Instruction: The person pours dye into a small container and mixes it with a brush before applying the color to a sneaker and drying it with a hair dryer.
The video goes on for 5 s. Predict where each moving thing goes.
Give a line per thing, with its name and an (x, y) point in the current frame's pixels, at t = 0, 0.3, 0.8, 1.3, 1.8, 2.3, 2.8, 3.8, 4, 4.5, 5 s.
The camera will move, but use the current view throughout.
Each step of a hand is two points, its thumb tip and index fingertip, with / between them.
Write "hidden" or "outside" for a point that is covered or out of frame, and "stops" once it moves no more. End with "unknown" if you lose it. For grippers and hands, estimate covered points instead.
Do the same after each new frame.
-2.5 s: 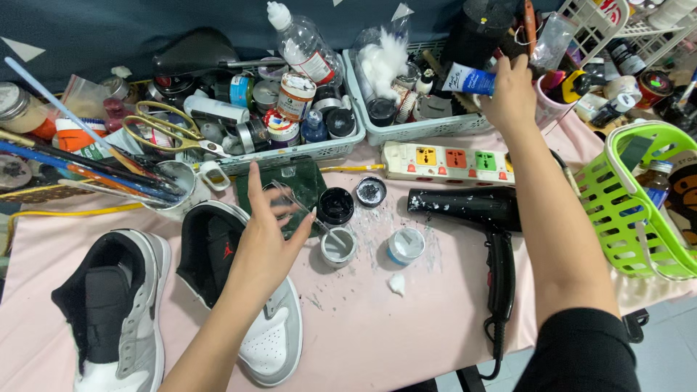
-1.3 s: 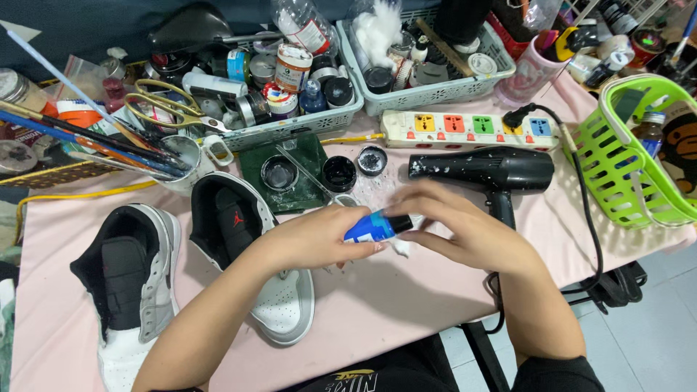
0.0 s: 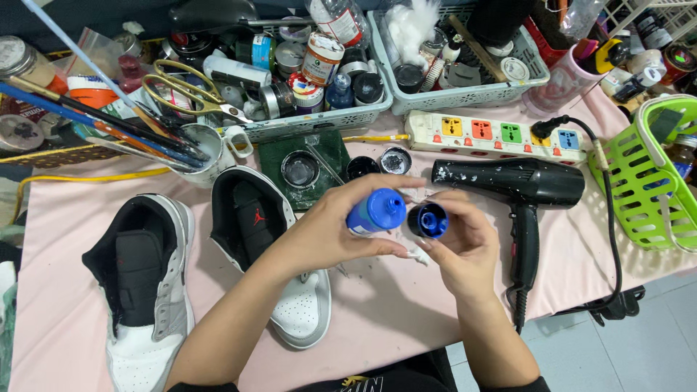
blue paint tube with black flip cap: (374, 212) (347, 185) (261, 144) (296, 160) (326, 193) (332, 198) (329, 193) (291, 170) stops
thin clear-handled paintbrush: (327, 166) (355, 168) (413, 174) (490, 183) (486, 253) (456, 265) (497, 201) (383, 215) (381, 213) (387, 208) (385, 204)
left hand: (398, 258)/(407, 189) (383, 226)/(372, 180) (309, 167)/(293, 126) (325, 180)/(314, 141) (338, 218)/(344, 174) (338, 224)/(349, 176) (337, 221)/(343, 175) (322, 189)/(306, 151) stops
right hand: (419, 242)/(438, 208) (409, 227)/(433, 174) (337, 195)/(344, 186) (488, 180)/(486, 191) (506, 268)/(517, 249) (457, 269)/(461, 253) (530, 194)/(514, 204) (375, 220)/(382, 218) (372, 222)/(381, 219) (374, 216)/(385, 219) (377, 212)/(385, 209)

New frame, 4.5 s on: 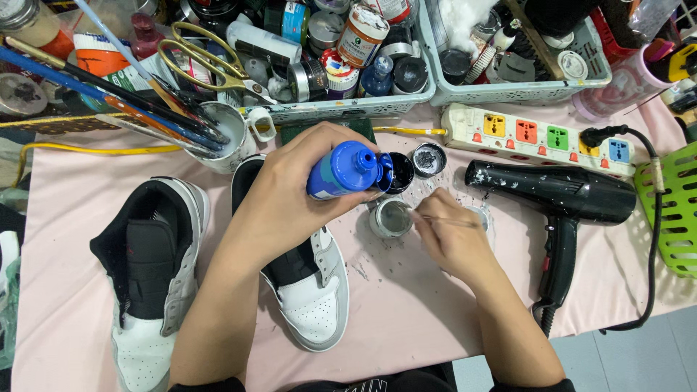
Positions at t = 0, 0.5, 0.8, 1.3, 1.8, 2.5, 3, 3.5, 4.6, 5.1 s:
blue paint tube with black flip cap: (343, 171) (345, 172) (346, 172) (350, 174) (353, 177) (376, 196) (395, 212) (399, 260) (340, 361) (345, 318)
thin clear-handled paintbrush: (440, 220) (441, 217) (437, 220) (431, 224) (425, 224) (437, 185) hidden hidden hidden hidden
left hand: (375, 195)/(366, 150) (374, 196)/(365, 150) (376, 197)/(367, 150) (379, 202)/(369, 153) (381, 206)/(372, 157) (396, 224)/(396, 177) (413, 242)/(415, 194) (421, 315)/(419, 258) (351, 359)/(332, 333) (355, 337)/(329, 312)
right hand: (412, 217)/(424, 222) (416, 214)/(426, 212) (411, 217)/(421, 218) (411, 212)/(424, 212) (415, 216)/(425, 218) (484, 215)/(497, 206) (439, 271)/(485, 257) (461, 296)/(438, 253) (383, 388)/(380, 374) (399, 391)/(393, 335)

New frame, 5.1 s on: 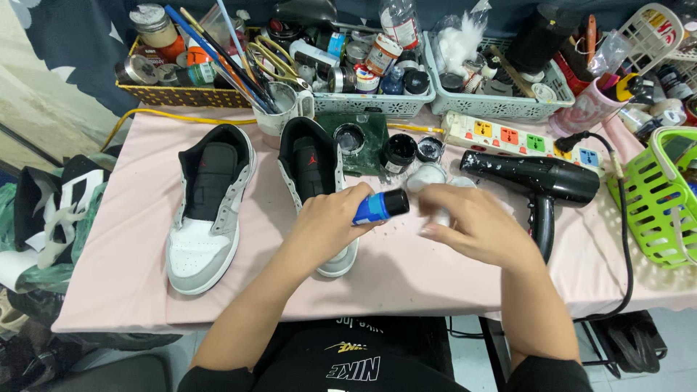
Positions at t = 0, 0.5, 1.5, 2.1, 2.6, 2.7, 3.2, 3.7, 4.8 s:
blue paint tube with black flip cap: (375, 207) (385, 209) (444, 158) (517, 41) (485, 64) stops
thin clear-handled paintbrush: hidden hidden hidden hidden hidden hidden hidden (480, 121) (436, 229)
small glass jar of gray paint: (426, 179) (426, 179) (426, 179) (435, 168) (437, 167) (437, 166) (438, 169) (435, 160) (375, 178)
left hand: (382, 222)/(364, 200) (389, 224)/(379, 201) (435, 173)/(433, 149) (436, 175)/(412, 168) (446, 178)/(416, 175) (447, 177)/(415, 176) (447, 180)/(417, 173) (432, 180)/(428, 140) (373, 199)/(373, 151)
right hand: (414, 230)/(410, 195) (421, 222)/(411, 190) (463, 133)/(458, 164) (554, 43)/(554, 56) (461, 123)/(469, 122) (445, 139)/(456, 141) (450, 134)/(458, 141) (480, 107)/(481, 111) (407, 215)/(407, 207)

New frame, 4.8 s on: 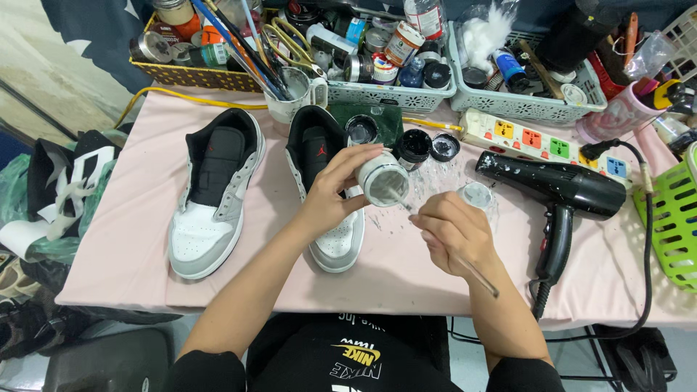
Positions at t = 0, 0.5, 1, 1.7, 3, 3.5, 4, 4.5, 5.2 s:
thin clear-handled paintbrush: (441, 242) (442, 232) (430, 227) (448, 220) (425, 225) (437, 229) (434, 224) (439, 214) (434, 214)
right hand: (412, 223)/(413, 215) (417, 218)/(420, 212) (409, 218)/(409, 209) (422, 203)/(423, 198) (409, 212)/(411, 209) (413, 210)/(413, 202) (412, 208)/(413, 200) stops

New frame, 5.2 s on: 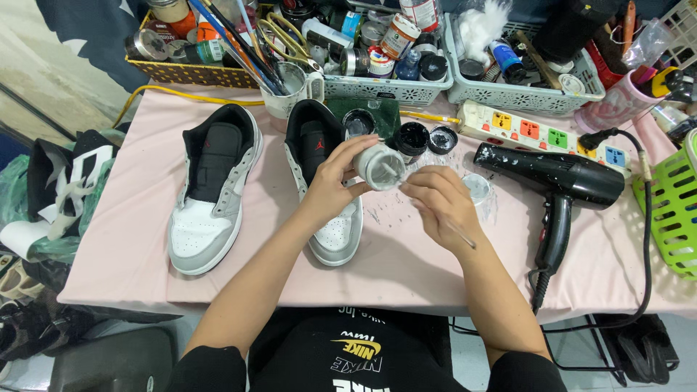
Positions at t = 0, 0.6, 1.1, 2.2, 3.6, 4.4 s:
thin clear-handled paintbrush: (429, 207) (435, 207) (433, 212) (444, 165) (418, 118) (375, 119)
small glass jar of gray paint: (380, 167) (379, 167) (379, 169) (406, 189) (405, 164) (405, 164)
left hand: (376, 189)/(378, 142) (378, 190)/(379, 140) (376, 191)/(378, 144) (395, 213)/(398, 174) (419, 115)/(419, 110) (372, 115)/(362, 95)
right hand: (411, 197)/(410, 191) (411, 193)/(412, 186) (409, 198)/(409, 192) (442, 161)/(436, 171) (411, 140)/(414, 129) (389, 24)/(417, 13)

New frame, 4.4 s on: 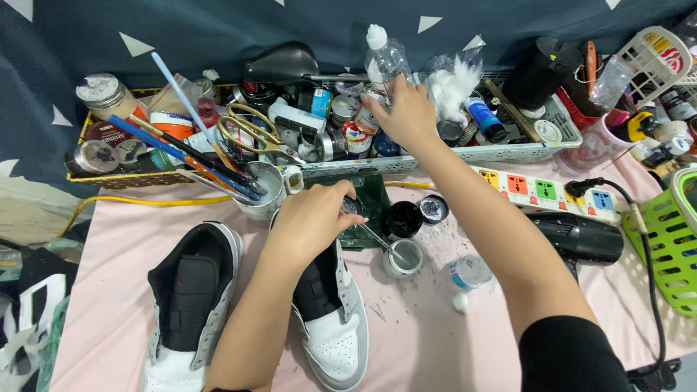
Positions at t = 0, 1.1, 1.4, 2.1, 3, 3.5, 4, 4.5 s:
thin clear-handled paintbrush: (368, 230) (387, 243) (387, 243) (387, 243) (364, 237) (351, 234) hidden hidden
orange-brown paint jar with white label: (371, 113) (429, 319) (408, 308) (397, 259) (365, 235) (317, 213) (332, 214) (340, 216)
white screw lid: hidden (457, 315) (501, 297) (433, 317) stops
left hand: (363, 223)/(349, 199) (421, 354)/(419, 350) (409, 350)/(426, 322) (400, 279)/(406, 233) (371, 249)/(368, 202) (345, 228)/(317, 182) (341, 232)/(327, 185) (350, 237)/(339, 190)
right hand: (365, 104)/(392, 90) (472, 353)/(453, 298) (496, 318)/(504, 301) (441, 302)/(439, 273) (393, 243)/(392, 231) (355, 222)/(354, 228) (321, 226)/(311, 201) (355, 233)/(366, 218)

